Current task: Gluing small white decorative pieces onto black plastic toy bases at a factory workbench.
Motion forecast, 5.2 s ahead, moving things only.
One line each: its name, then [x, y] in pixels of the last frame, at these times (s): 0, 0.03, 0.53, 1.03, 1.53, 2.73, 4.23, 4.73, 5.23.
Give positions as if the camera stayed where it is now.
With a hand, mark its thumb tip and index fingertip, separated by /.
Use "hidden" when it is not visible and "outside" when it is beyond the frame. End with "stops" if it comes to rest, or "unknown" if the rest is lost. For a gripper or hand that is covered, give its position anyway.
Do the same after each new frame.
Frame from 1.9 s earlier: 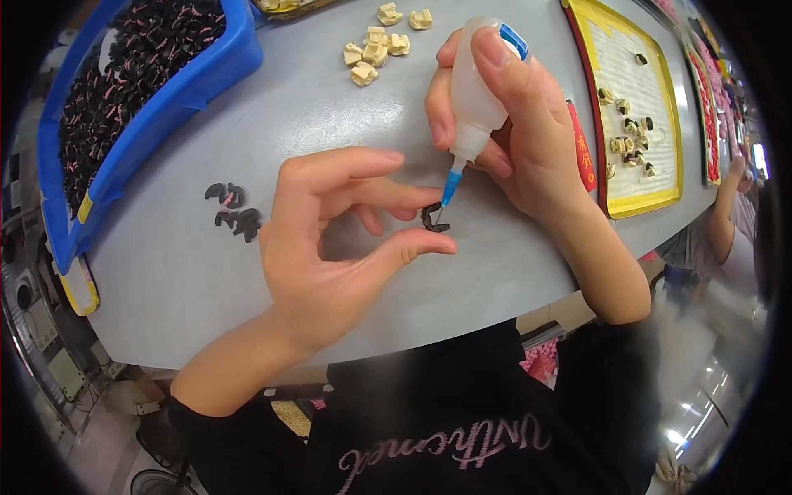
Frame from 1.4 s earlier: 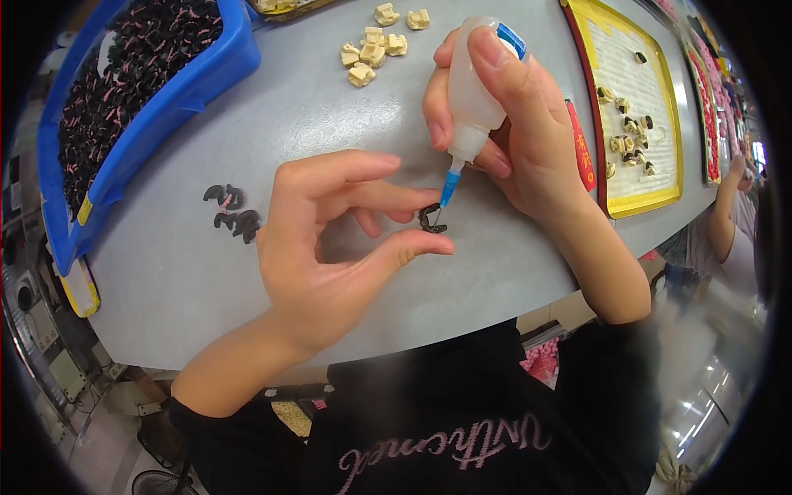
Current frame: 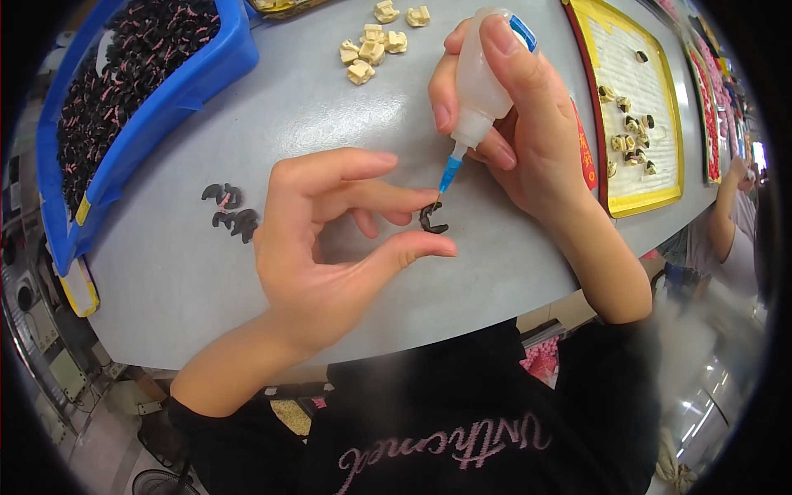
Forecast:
clear glue bottle with blue nozzle: [483, 79] [483, 79] [493, 77] [529, 8] [484, 2] outside stops
black C-shaped toy base: [428, 219] [429, 219] [429, 218] [420, 210] [419, 203] [397, 191] [393, 209] [403, 213] [436, 288]
cream toy face piece: [395, 42] [395, 42] [395, 42] [395, 42] [395, 42] [421, 80] [406, 207] [410, 215] [440, 300]
left hand: [433, 245]/[373, 159] [433, 245]/[373, 159] [435, 245]/[370, 158] [428, 235]/[366, 154] [421, 221]/[365, 154] [410, 210]/[328, 156] [407, 213]/[340, 182] [410, 226]/[340, 196] [423, 267]/[420, 267]
right hand: [496, 15]/[450, 48] [496, 15]/[450, 48] [506, 15]/[455, 42] outside [487, 18]/outside [438, 99]/[426, 52] [432, 206]/[416, 141] [424, 210]/[440, 143] [463, 319]/[458, 163]

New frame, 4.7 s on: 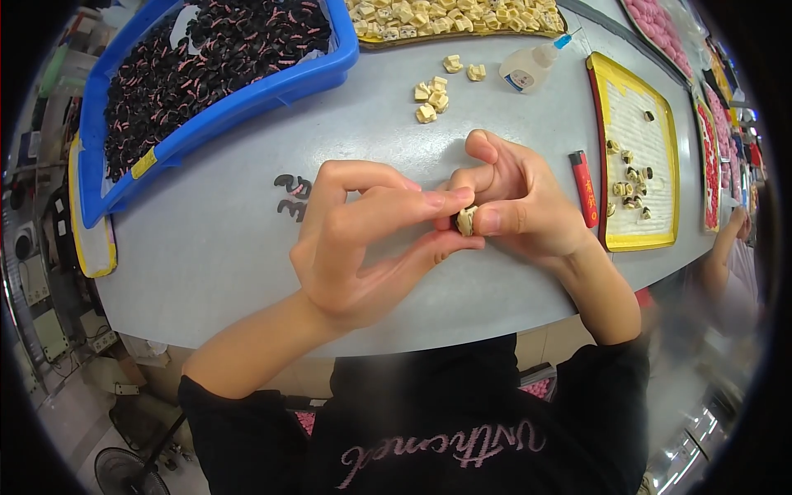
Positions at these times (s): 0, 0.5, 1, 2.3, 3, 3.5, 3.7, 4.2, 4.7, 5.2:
black C-shaped toy base: [457, 222] [477, 278] [479, 306] hidden [451, 204] [436, 220] [442, 224] [423, 227] [431, 237] [451, 261]
cream toy face piece: [467, 220] [485, 281] [485, 311] [471, 326] [460, 202] [445, 217] [451, 222] [431, 227] [440, 236] [464, 262]
left hand: [455, 235]/[433, 194] [464, 267]/[474, 255] [469, 309]/[475, 292] [483, 336]/[466, 309] [458, 233]/[449, 185] [438, 240]/[440, 200] [437, 240]/[443, 206] [425, 245]/[427, 207] [433, 248]/[430, 216] [443, 267]/[450, 235]
right hand: [473, 221]/[484, 175] [497, 301]/[501, 190] [498, 337]/[496, 208] [484, 346]/[485, 227] [489, 195]/[461, 170] [470, 216]/[460, 178] [474, 221]/[467, 181] [460, 230]/[457, 186] [462, 241]/[457, 189] [484, 274]/[472, 193]

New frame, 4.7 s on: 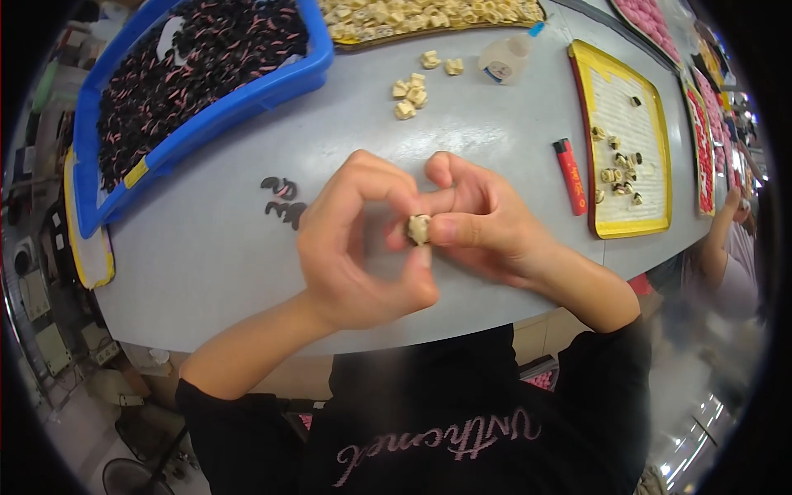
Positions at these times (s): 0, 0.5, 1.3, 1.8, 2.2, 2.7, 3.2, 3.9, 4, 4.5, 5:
clear glue bottle with blue nozzle: [505, 58] [505, 58] [505, 58] [505, 58] [505, 58] [505, 58] [505, 58] [505, 58] [505, 55] [514, 49] [522, 77]
black C-shaped toy base: [411, 230] [434, 252] hidden hidden hidden [677, 110] [656, 121] [628, 134] stops
cream toy face piece: [420, 229] [447, 252] [460, 360] [460, 361] [452, 338] [679, 110] [656, 121] [627, 136] stops
left hand: [415, 242]/[407, 209] [425, 259]/[426, 227] [462, 364]/[443, 349] [462, 367]/[445, 346] [456, 341]/[446, 324] [409, 225]/[425, 206] [345, 144]/[338, 131] [319, 172]/[313, 162] [321, 162]/[314, 149] [312, 166]/[304, 155] [433, 199]/[447, 177]
right hand: [440, 232]/[436, 182] [462, 264]/[450, 186] [473, 387]/[455, 279] [475, 390]/[460, 282] [468, 366]/[459, 258] [688, 131]/[682, 109] [631, 136]/[638, 126] [504, 76]/[524, 45] [498, 74]/[515, 48] [504, 61]/[522, 46] [535, 81]/[494, 48]

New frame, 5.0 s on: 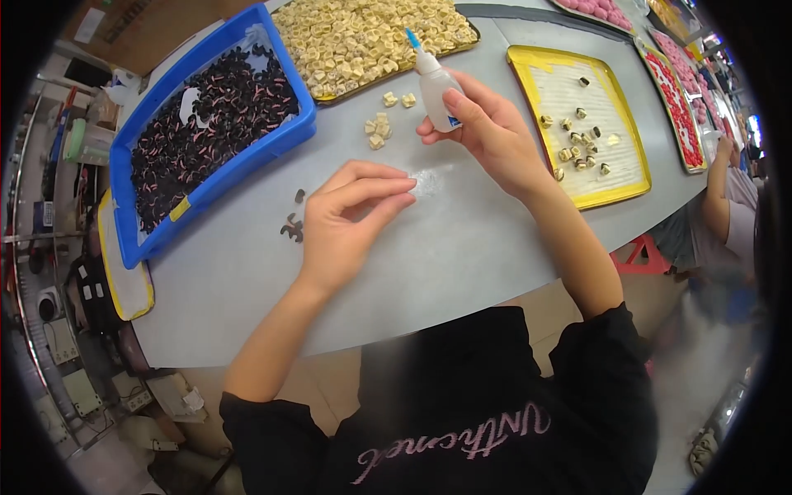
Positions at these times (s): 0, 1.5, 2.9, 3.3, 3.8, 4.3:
clear glue bottle with blue nozzle: [439, 95] [440, 142] [440, 148] [446, 144] [447, 140] [453, 137]
left hand: [405, 201]/[411, 182] [442, 267]/[413, 184] [441, 265]/[407, 180] [439, 269]/[406, 179] [441, 271]/[406, 177] [440, 273]/[400, 170]
right hand: [456, 94]/[428, 78] [454, 106]/[421, 125] [447, 114]/[416, 134] [451, 111]/[419, 130] [459, 111]/[424, 125] [462, 106]/[428, 122]

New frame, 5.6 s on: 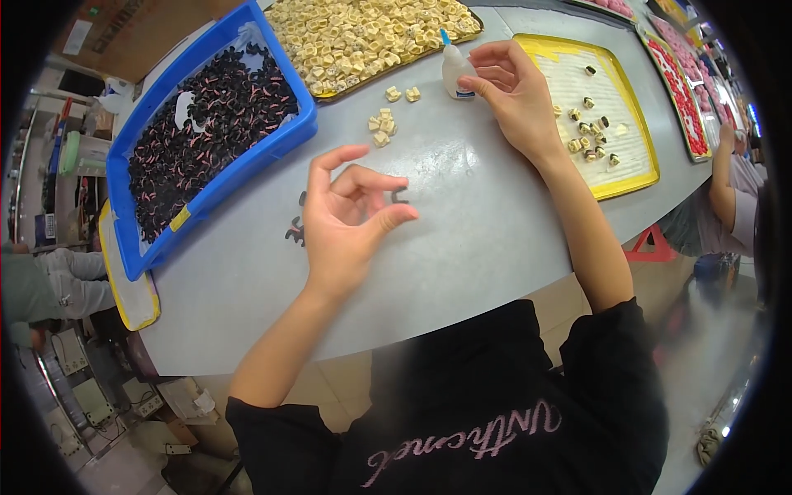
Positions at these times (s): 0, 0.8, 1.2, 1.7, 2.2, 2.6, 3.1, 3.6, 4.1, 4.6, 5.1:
black C-shaped toy base: [397, 196] [390, 204] [384, 212] [391, 219] [399, 222] [405, 226] [402, 226] [418, 233] [438, 280] [435, 286] [429, 283]
cream toy face piece: [386, 126] [402, 158] [413, 180] [403, 212] [411, 215] [415, 220] [412, 220] [423, 233] [441, 277] [433, 282] [430, 277]
left hand: [420, 214]/[373, 152] [408, 214]/[346, 167] [410, 225]/[336, 190] [420, 239]/[343, 197] [422, 242]/[350, 189] [425, 245]/[362, 187] [423, 243]/[359, 181] [436, 255]/[382, 197] [430, 281]/[430, 272] [444, 290]/[429, 279] [442, 285]/[430, 272]
right hand: [470, 80]/[476, 59] [412, 144]/[397, 133] [425, 187]/[415, 171] [416, 217]/[409, 203] [428, 222]/[419, 205] [429, 233]/[411, 190] [424, 227]/[406, 188] [435, 246]/[428, 179] [457, 299]/[444, 203] [453, 307]/[440, 218] [450, 300]/[438, 212]

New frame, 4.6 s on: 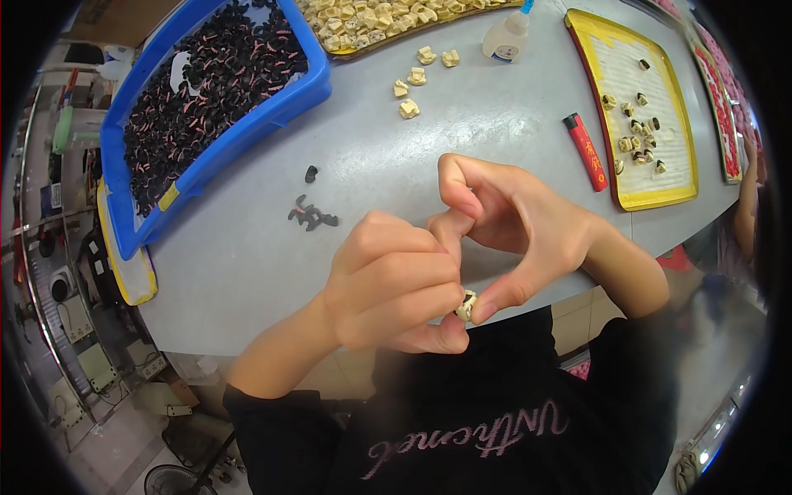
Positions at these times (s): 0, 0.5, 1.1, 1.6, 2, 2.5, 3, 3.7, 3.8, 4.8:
black C-shaped toy base: [464, 301] [457, 295] [451, 296] [426, 187] [420, 194] [420, 198] [430, 206] [426, 207] [426, 207] [426, 222]
cream toy face piece: [467, 307] [464, 299] [459, 296] [434, 180] [429, 189] [430, 194] [439, 204] [435, 205] [435, 204] [435, 220]
left hand: [473, 305]/[458, 293] [470, 294]/[462, 287] [466, 291]/[462, 280] [436, 211]/[426, 171] [427, 214]/[427, 172] [424, 216]/[424, 178] [432, 219]/[428, 185] [430, 225]/[427, 188] [430, 225]/[427, 188] [434, 229]/[427, 200]
right hand: [482, 327]/[479, 217] [480, 319]/[478, 209] [474, 314]/[471, 210] [459, 180]/[455, 153] [454, 189]/[454, 159] [449, 203]/[457, 161] [454, 213]/[454, 155] [452, 211]/[430, 161] [451, 210]/[430, 161] [449, 231]/[423, 199]

